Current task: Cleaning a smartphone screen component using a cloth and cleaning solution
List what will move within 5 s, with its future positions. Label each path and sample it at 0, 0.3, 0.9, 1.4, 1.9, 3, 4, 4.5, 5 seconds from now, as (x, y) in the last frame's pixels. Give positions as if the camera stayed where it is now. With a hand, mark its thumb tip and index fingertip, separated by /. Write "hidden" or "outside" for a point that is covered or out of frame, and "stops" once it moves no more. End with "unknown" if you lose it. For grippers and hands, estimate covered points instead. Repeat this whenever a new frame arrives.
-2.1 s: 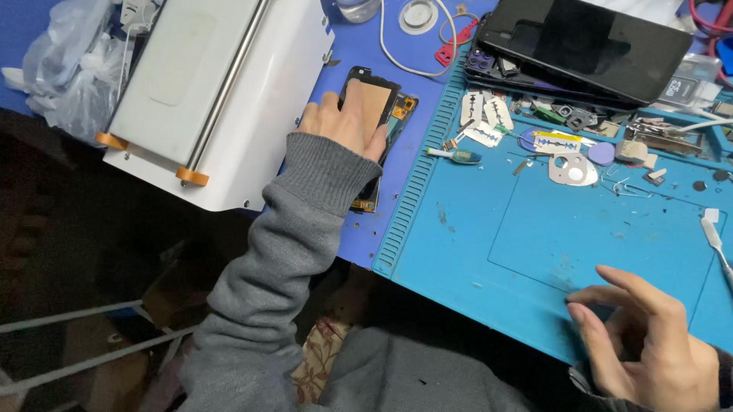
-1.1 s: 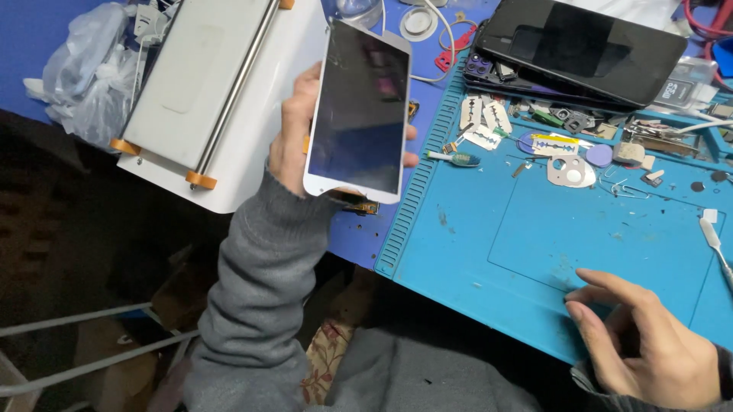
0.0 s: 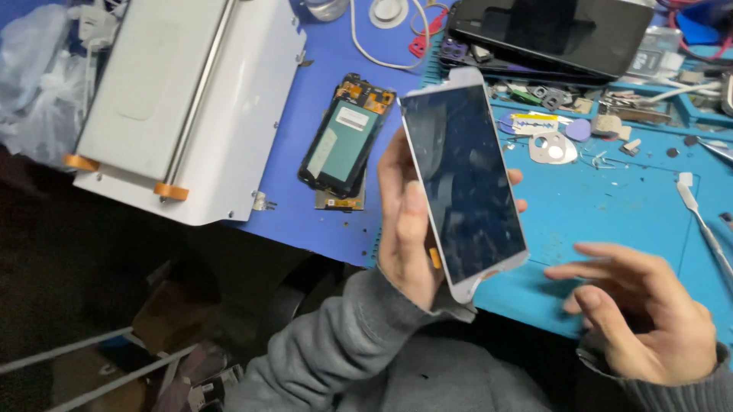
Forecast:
white-framed phone screen with copper back: (463, 183) (538, 229) (664, 311) (620, 275) (683, 265) (640, 289) (681, 291) (610, 287) (610, 287)
left hand: (415, 189)/(419, 123) (533, 276)/(489, 181) (580, 330)/(587, 269) (598, 327)/(557, 334) (552, 287)/(535, 208) (599, 324)/(603, 232) (631, 303)/(643, 272) (607, 306)/(631, 273) (478, 397)/(507, 364)
right hand: (579, 289)/(583, 244) (615, 279)/(627, 212) (707, 214)/(715, 208) (688, 279)/(681, 265) outside outside unknown

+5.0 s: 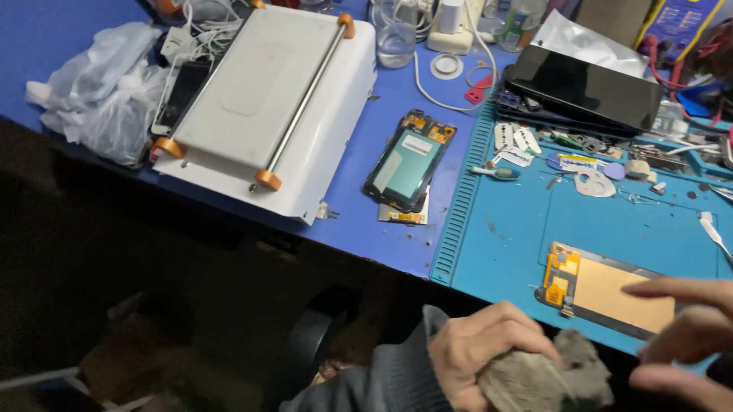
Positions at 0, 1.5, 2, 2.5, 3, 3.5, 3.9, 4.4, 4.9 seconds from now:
frayed gray cloth: (545, 375) (454, 384) (563, 387) (553, 397) outside (510, 394) (494, 385) (443, 369) (433, 379)
clear spray bottle: (395, 29) outside outside outside outside outside outside (516, 348) (474, 327)
left hand: (546, 387)/(559, 362) (435, 371)/(447, 383) outside/(505, 411) (462, 319)/(458, 279) outside/(603, 399) outside outside/(475, 402) (434, 345)/(427, 322) (434, 347)/(424, 334)
right hand: (627, 359)/(628, 283) (648, 411)/(657, 359) (677, 396)/(700, 334) outside outside/(638, 395) (579, 361)/(579, 352) outside/(546, 372) (499, 370)/(507, 360) (452, 348)/(473, 332)

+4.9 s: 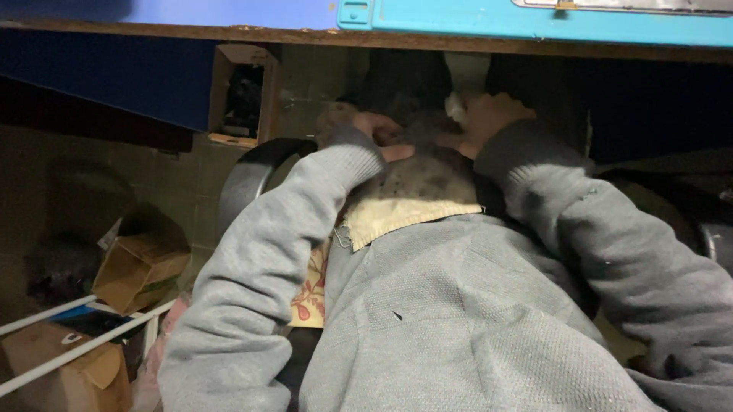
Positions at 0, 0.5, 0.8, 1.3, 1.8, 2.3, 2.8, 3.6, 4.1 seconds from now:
frayed gray cloth: (417, 183) (427, 178) (500, 169) (607, 145) (660, 54) (603, 84) (601, 8) (532, 53) (323, 32)
clear spray bottle: (457, 110) (569, 145) outside outside outside outside outside outside (543, 204)
left hand: (412, 150)/(400, 140) (411, 182)/(410, 138) (471, 238)/(482, 89) (573, 87)/(548, 99) outside (633, 93)/(566, 93) (645, 60)/outside (515, 69)/(481, 72) (278, 4)/(242, 110)
right hand: (433, 143)/(457, 119) (497, 158)/(501, 125) (589, 175)/(588, 145) (688, 147)/(712, 126) (666, 101)/(681, 77) (669, 141)/(624, 130) (664, 68)/(674, 11) outside (599, 157)/(494, 143)

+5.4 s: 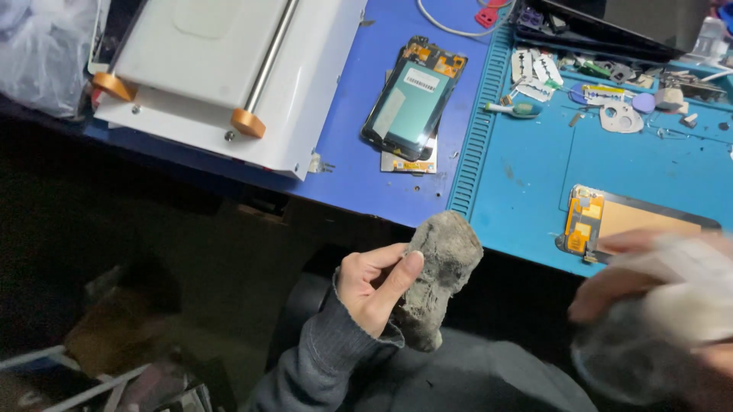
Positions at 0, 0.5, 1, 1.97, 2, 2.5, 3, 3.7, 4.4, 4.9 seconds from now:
white-framed phone screen with copper back: (636, 227) (636, 227) (636, 227) (636, 227) (636, 227) (636, 227) (655, 234) (648, 243) stops
frayed gray cloth: (438, 275) (431, 262) (477, 250) (695, 382) (704, 386) (727, 371) outside (714, 315) (685, 247) (692, 277)
left hand: (418, 257)/(398, 293) (411, 246)/(384, 280) (447, 236)/(464, 238) (652, 345)/(650, 339) (660, 357)/(658, 349) (722, 327)/(687, 359) (662, 249)/(639, 187) (651, 265)/(654, 187) stops

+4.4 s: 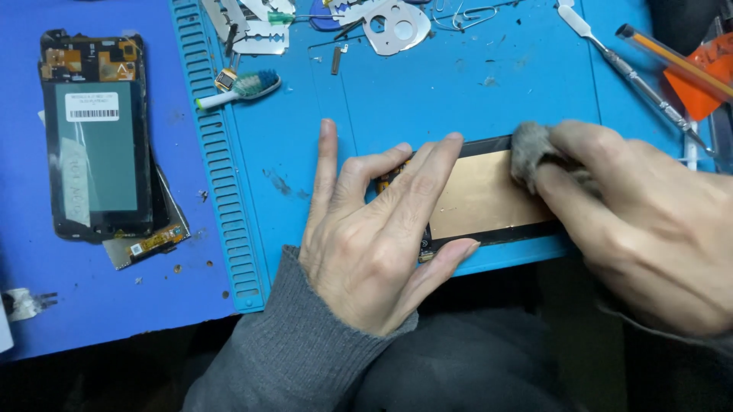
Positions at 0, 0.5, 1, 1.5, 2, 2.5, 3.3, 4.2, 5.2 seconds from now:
white-framed phone screen with copper back: (479, 195) (476, 192) (473, 190) (469, 212) (454, 211) (473, 192) (467, 186) (462, 194) (468, 188)
frayed gray cloth: (533, 154) (542, 203) (518, 182) (464, 194) (473, 183) (524, 195) (521, 182) (569, 199) (479, 226)
left hand: (483, 236)/(445, 138) (481, 236)/(445, 142) (477, 233)/(443, 136) (476, 237)/(442, 140) (474, 239)/(441, 139) (479, 234)/(439, 139) (472, 226)/(427, 134) (442, 252)/(351, 122) (439, 243)/(368, 130)
right hand: (582, 215)/(534, 159) (578, 253)/(547, 215) (565, 215)/(536, 192) (521, 212)/(458, 188) (523, 215)/(483, 194) (552, 199)/(531, 187) (541, 189)/(532, 157) (576, 218)/(554, 179) (540, 252)/(521, 230)

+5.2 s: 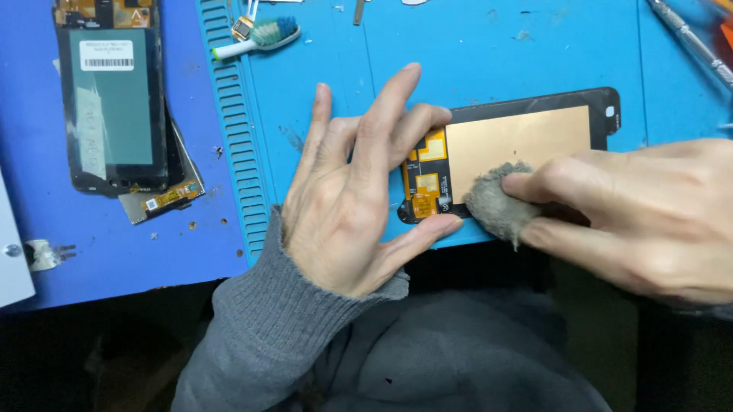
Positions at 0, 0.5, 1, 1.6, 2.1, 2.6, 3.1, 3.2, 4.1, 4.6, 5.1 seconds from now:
white-framed phone screen with copper back: (510, 152) (517, 153) (476, 159) (472, 156) (492, 165) (506, 157) (501, 158) (500, 158) (490, 152) stops
frayed gray cloth: (504, 203) (577, 207) (607, 158) (527, 134) (516, 126) (638, 117) (551, 126) (547, 125) (556, 125) (551, 122) (539, 119)
left hand: (465, 215)/(404, 76) (470, 212)/(410, 73) (436, 246)/(410, 197) (480, 255)/(515, 199) (505, 258)/(532, 204) (512, 237)/(526, 206) (516, 244)/(529, 212) (516, 237)/(526, 208) (511, 224)/(521, 203) stops
right hand: (569, 234)/(549, 210) (616, 238)/(600, 206) (607, 167)/(595, 136) (545, 163)/(532, 113) (576, 181)/(564, 158) (648, 136)/(646, 121) (585, 134)/(577, 153) (585, 126)/(569, 147) (578, 134)/(581, 125) (584, 132)/(571, 120) (566, 132)/(575, 115)

